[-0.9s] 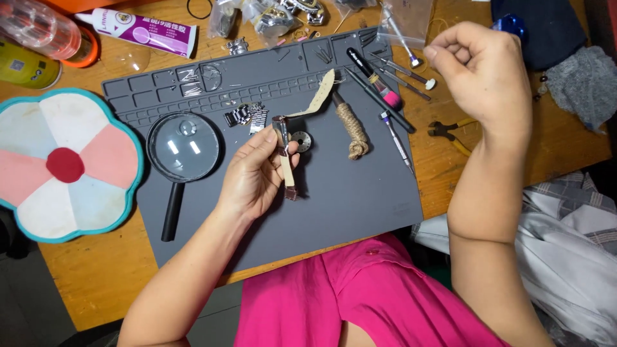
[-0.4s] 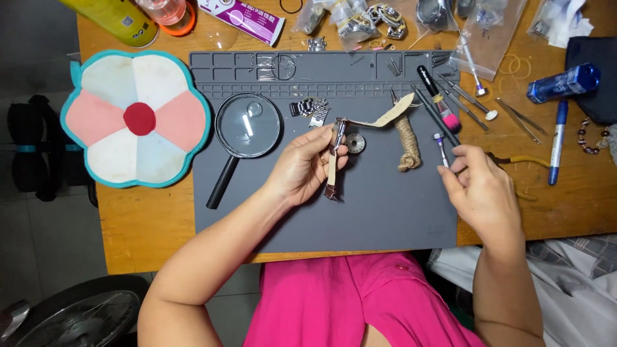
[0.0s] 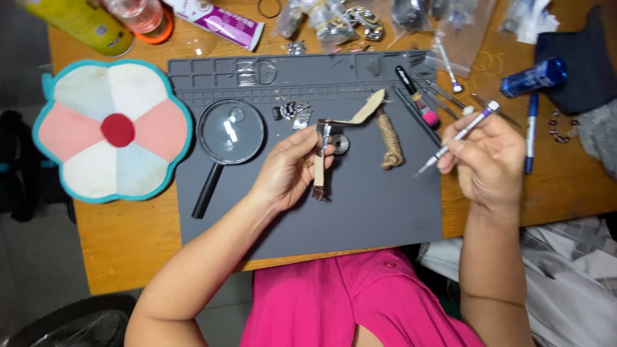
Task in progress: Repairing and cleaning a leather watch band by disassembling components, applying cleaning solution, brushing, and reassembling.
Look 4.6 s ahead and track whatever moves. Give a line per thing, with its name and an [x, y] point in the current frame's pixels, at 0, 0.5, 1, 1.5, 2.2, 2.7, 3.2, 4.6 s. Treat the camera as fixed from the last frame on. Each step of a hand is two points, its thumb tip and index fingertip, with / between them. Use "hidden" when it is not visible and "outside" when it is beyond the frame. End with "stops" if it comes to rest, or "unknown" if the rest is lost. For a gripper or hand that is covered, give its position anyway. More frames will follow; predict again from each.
silver precision screwdriver with purple cap: [457, 139] [466, 127] [436, 149] [400, 143] stops
dark gray rod-shaped watch tool: [417, 117] [417, 117] [417, 117] [397, 112] [349, 135] [314, 125] [329, 132] [344, 137]
left hand: [315, 139]/[326, 128] [318, 137]/[330, 128] [323, 138]/[328, 126] [337, 155]/[343, 139] [334, 153]/[339, 146] [315, 140]/[321, 142] [329, 150]/[328, 144] [341, 157]/[342, 148]
right hand: [449, 143]/[456, 126] [455, 130]/[465, 121] [413, 160]/[413, 147] [395, 143]/[395, 125] [359, 111]/[356, 116] [361, 57]/[376, 70] [380, 61]/[387, 75] [365, 118]/[359, 104]

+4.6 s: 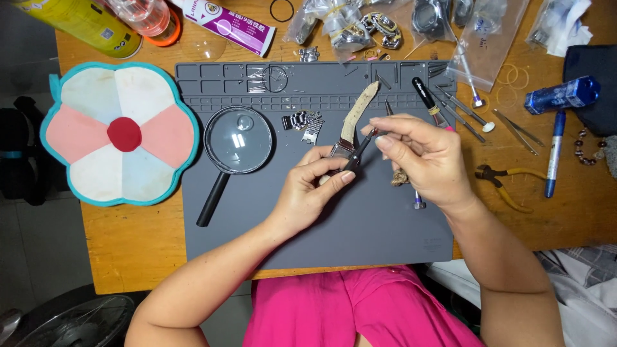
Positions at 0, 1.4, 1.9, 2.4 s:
left hand: [352, 176]/[353, 166] [328, 154]/[338, 136] stops
right hand: [380, 139]/[375, 123] [385, 160]/[375, 144] [385, 159]/[375, 154] [385, 157]/[380, 149]

